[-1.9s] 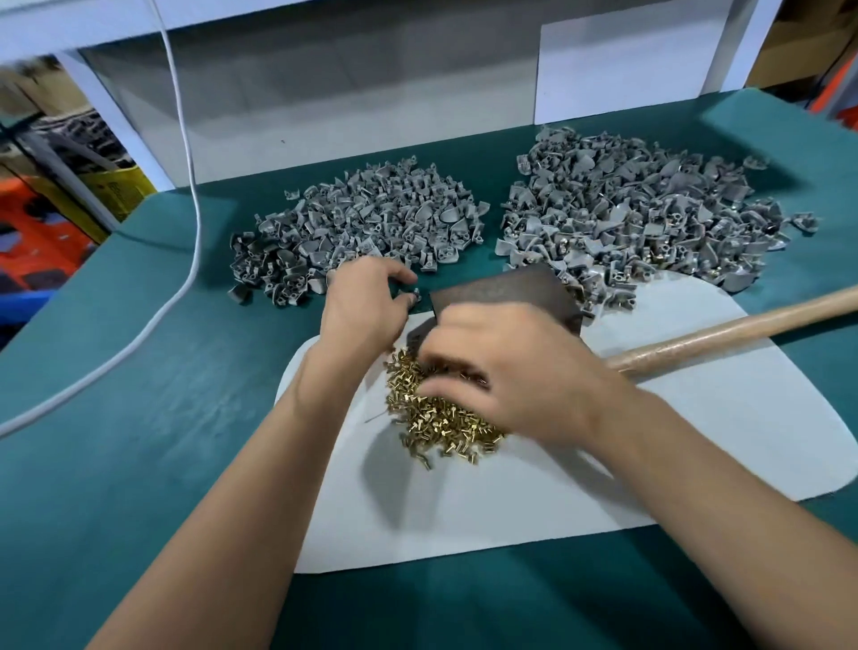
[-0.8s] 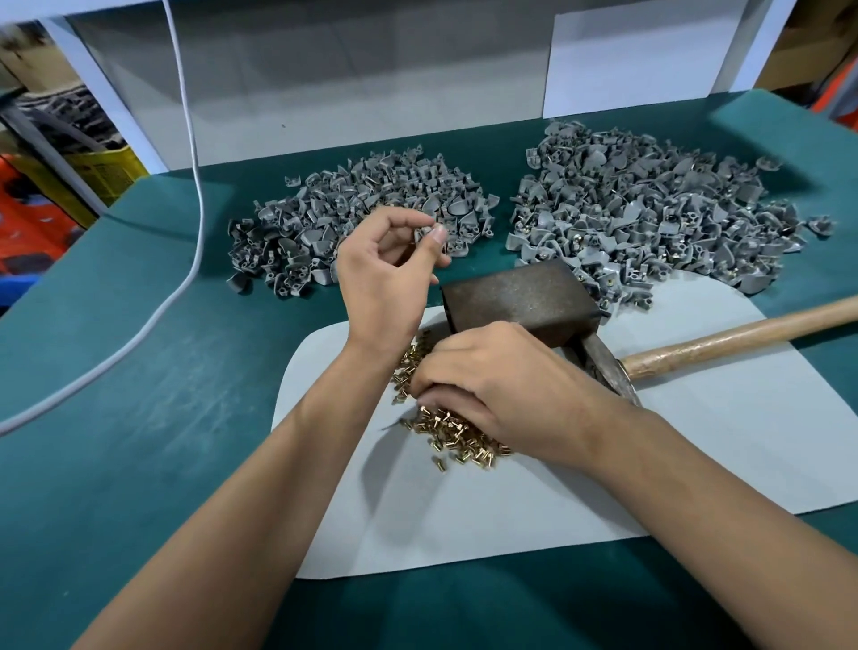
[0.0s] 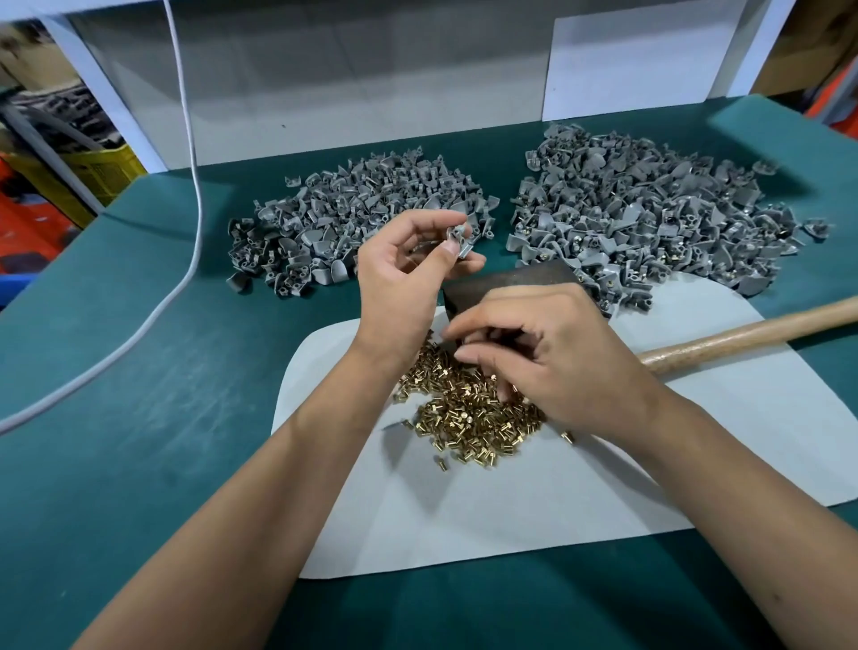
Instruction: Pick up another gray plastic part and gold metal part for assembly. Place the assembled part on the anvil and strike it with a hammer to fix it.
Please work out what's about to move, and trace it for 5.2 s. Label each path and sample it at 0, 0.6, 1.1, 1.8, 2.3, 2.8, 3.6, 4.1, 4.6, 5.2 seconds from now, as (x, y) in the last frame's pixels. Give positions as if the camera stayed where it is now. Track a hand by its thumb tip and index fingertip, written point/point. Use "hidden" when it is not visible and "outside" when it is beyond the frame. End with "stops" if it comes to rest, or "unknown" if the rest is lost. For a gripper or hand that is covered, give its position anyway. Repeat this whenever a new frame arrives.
hammer with wooden handle: (700, 350) (700, 350) (700, 350) (700, 350) (700, 350) (700, 350) (700, 350) (713, 351) (608, 231) (566, 242)
gray plastic part: (460, 241) (510, 257) (515, 266) (517, 270) (516, 263) (527, 259) (524, 264) (518, 292) stops
small brass rivet: (453, 347) (521, 257) (523, 265) (526, 276) (521, 269) (525, 267) (531, 264) (517, 289) stops
left hand: (450, 247)/(460, 227) (501, 276)/(501, 247) (507, 285)/(506, 258) (512, 289)/(510, 264) (505, 272)/(508, 254) (525, 283)/(519, 252) (532, 291)/(521, 262) (503, 294)/(502, 288) (501, 298)/(498, 297) (501, 299)/(501, 298)
right hand: (460, 349)/(453, 346) (534, 260)/(523, 246) (532, 268)/(536, 237) (539, 273)/(541, 269) (541, 262)/(537, 258) (550, 252)/(547, 253) (547, 264)/(534, 263) (638, 391)/(628, 365) (574, 239)/(601, 269) (551, 248)/(580, 277)

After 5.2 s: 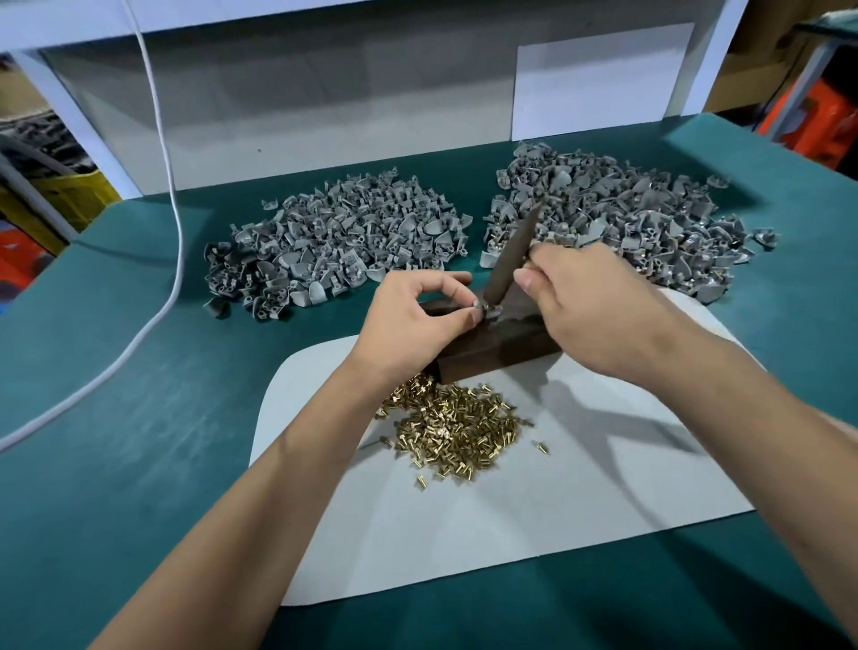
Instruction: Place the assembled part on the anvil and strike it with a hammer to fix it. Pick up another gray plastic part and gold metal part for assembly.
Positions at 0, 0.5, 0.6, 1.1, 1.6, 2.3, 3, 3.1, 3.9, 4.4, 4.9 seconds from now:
hammer with wooden handle: (530, 261) (531, 222) (518, 260) (522, 240) (513, 263) (643, 353) (668, 363) stops
gray plastic part: hidden hidden hidden hidden hidden hidden hidden hidden (376, 293) (378, 299) (403, 266)
left hand: (476, 315)/(476, 314) (477, 314)/(475, 312) (476, 314)/(474, 313) (476, 314)/(474, 313) (475, 314)/(471, 314) (472, 307)/(477, 313) (400, 288)/(406, 267) (391, 293)/(401, 264) (377, 295)/(382, 280) (389, 299)/(388, 291) (394, 272)/(406, 252)
right hand: (519, 266)/(547, 292) (528, 229)/(538, 242) (514, 258)/(529, 275) (520, 235)/(535, 249) (504, 269)/(521, 283) (594, 371)/(594, 359) (556, 261)/(569, 233) (559, 258)/(568, 231) (378, 431)/(388, 431) (385, 403)/(389, 407) (509, 286)/(498, 277)

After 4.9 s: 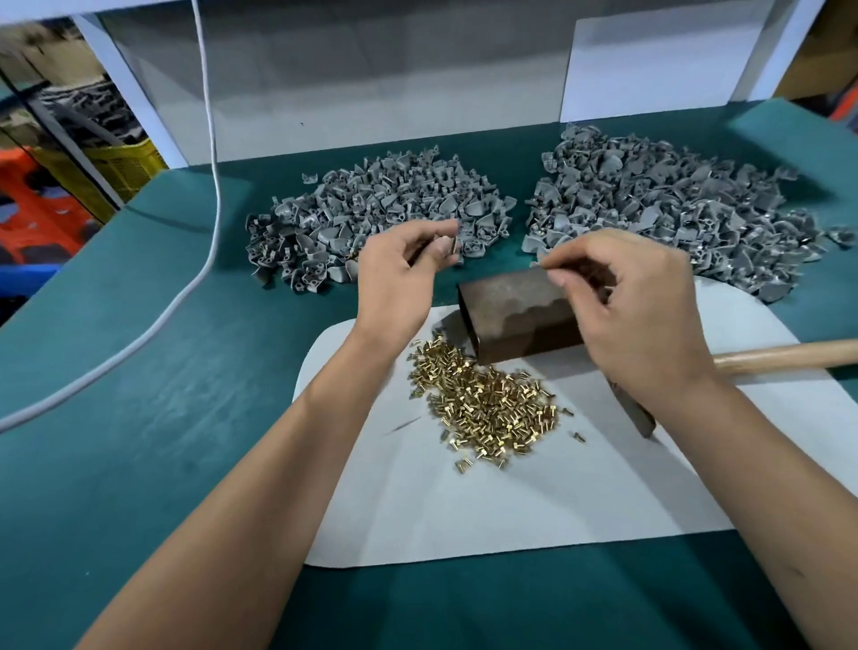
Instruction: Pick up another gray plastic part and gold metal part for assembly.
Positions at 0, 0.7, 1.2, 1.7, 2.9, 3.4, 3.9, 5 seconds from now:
gray plastic part: (446, 245) (479, 245) (511, 250) (536, 262) (537, 260) (535, 264) (550, 254) (556, 262)
small brass rivet: (539, 265) (595, 268) (544, 264) (543, 268) (542, 272) (539, 273) hidden hidden
left hand: (437, 250)/(450, 231) (472, 242)/(477, 233) (501, 269)/(512, 223) (523, 285)/(537, 244) (533, 282)/(536, 255) (527, 277)/(535, 257) (544, 283)/(543, 230) (552, 286)/(558, 269)
right hand: (559, 270)/(548, 260) (612, 264)/(594, 253) (556, 263)/(557, 245) (550, 269)/(567, 243) (563, 265)/(558, 263) (563, 260)/(554, 262) (577, 252)/(569, 246) (576, 260)/(568, 259)

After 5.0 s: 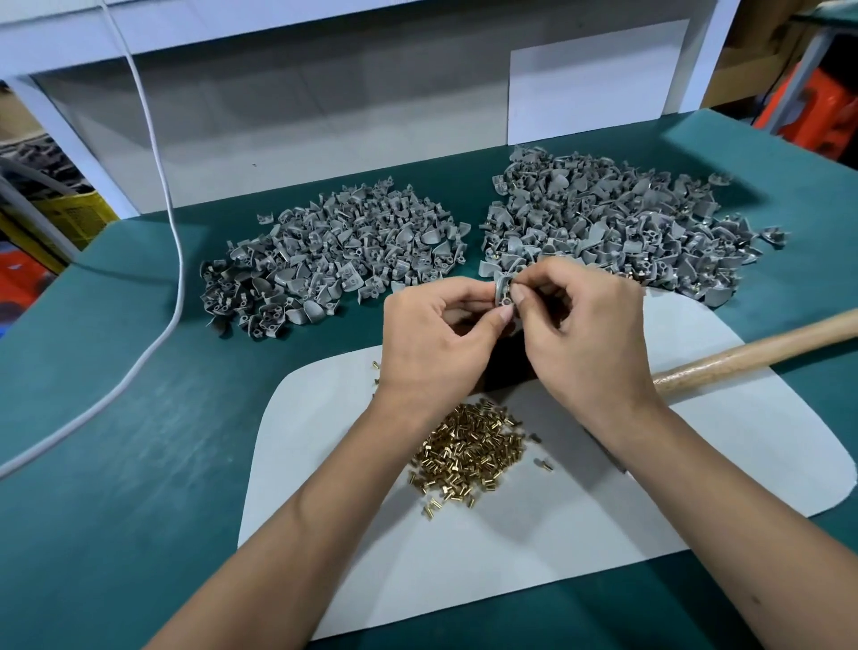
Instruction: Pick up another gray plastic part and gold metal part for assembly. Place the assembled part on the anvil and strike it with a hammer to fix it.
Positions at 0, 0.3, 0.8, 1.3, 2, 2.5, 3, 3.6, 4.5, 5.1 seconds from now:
hammer with wooden handle: (690, 375) (690, 375) (648, 384) (550, 248) (549, 228) (526, 280) (522, 292) (578, 319) (642, 382) (642, 382)
gray plastic part: (504, 291) (478, 279) (496, 328) (496, 327) (496, 326) (494, 326) (494, 331) (490, 324) (516, 286) hidden
left hand: (504, 314)/(507, 297) (478, 289)/(478, 278) (490, 330)/(482, 312) (485, 337)/(481, 331) (484, 340)/(479, 331) (485, 340)/(480, 333) (484, 341)/(481, 331) (479, 330)/(484, 323) (416, 277)/(425, 282) (378, 321)/(382, 301)
right hand: (523, 288)/(515, 288) (546, 294)/(539, 300) (630, 395)/(628, 376) (550, 246)/(567, 287) (541, 241)/(541, 259) (533, 260)/(543, 271) (518, 283)/(526, 292) (556, 327)/(558, 328) (512, 291)/(514, 277) (386, 485)/(388, 460)

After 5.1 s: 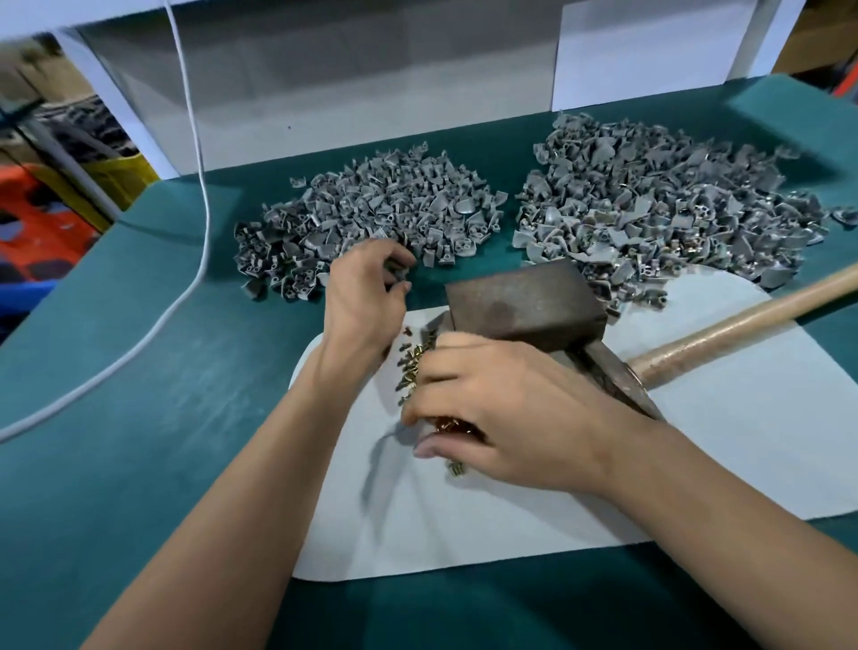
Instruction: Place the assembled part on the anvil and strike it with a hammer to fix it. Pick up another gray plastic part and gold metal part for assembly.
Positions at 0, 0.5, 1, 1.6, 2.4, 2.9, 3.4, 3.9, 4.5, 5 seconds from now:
gray plastic part: (394, 273) (399, 281) (461, 243) (524, 264) (527, 284) (522, 269) (544, 259) (538, 264) (529, 265) (515, 291)
small brass rivet: hidden hidden (497, 277) (533, 251) (532, 276) (528, 272) hidden hidden hidden (514, 285)
left hand: (406, 288)/(411, 268) (409, 282)/(405, 276) (476, 256)/(469, 236) (527, 291)/(521, 245) (526, 300)/(519, 271) (528, 298)/(501, 262) (538, 289)/(521, 252) (535, 286)/(536, 261) (535, 283)/(525, 260) (505, 288)/(504, 282)
right hand: (409, 445)/(412, 421) (417, 434)/(425, 434) (518, 273)/(501, 268) (540, 264)/(538, 234) (539, 287)/(540, 263) (545, 277)/(545, 253) (563, 253)/(559, 253) (559, 265)/(551, 266) (552, 261)/(542, 272) (652, 386)/(640, 368)

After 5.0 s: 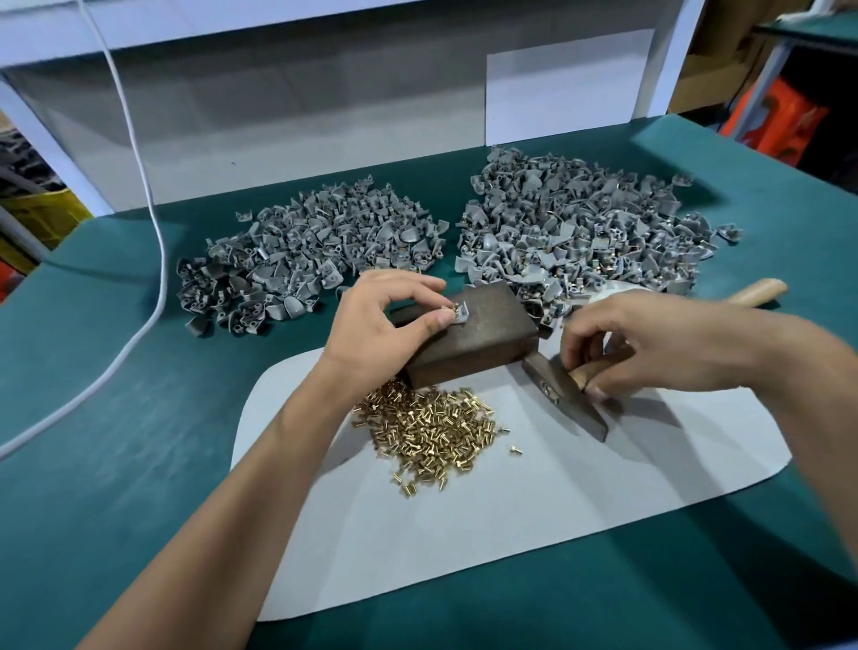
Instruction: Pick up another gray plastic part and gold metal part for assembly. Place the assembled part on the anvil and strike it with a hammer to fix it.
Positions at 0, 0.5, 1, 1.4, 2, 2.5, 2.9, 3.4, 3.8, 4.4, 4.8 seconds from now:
hammer with wooden handle: (617, 362) (504, 269) (499, 223) (478, 274) (478, 276) (489, 225) (517, 288) (607, 356) (611, 364) stops
left hand: (449, 312)/(448, 306) (446, 322)/(441, 319) (448, 322)/(444, 319) (446, 324)/(442, 319) (446, 324)/(442, 320) (448, 323)/(442, 318) (445, 321)/(444, 318) (449, 320)/(452, 325) (438, 291)/(444, 305) (334, 306)/(320, 294) (353, 312)/(327, 281)
right hand: (585, 393)/(572, 377) (501, 277)/(527, 306) (494, 232)/(505, 249) (473, 269)/(486, 273) (475, 268)/(489, 274) (480, 232)/(493, 238) (500, 304)/(518, 308) (553, 379)/(549, 371) (456, 313)/(458, 295) (430, 347)/(425, 328) (363, 463)/(374, 428)

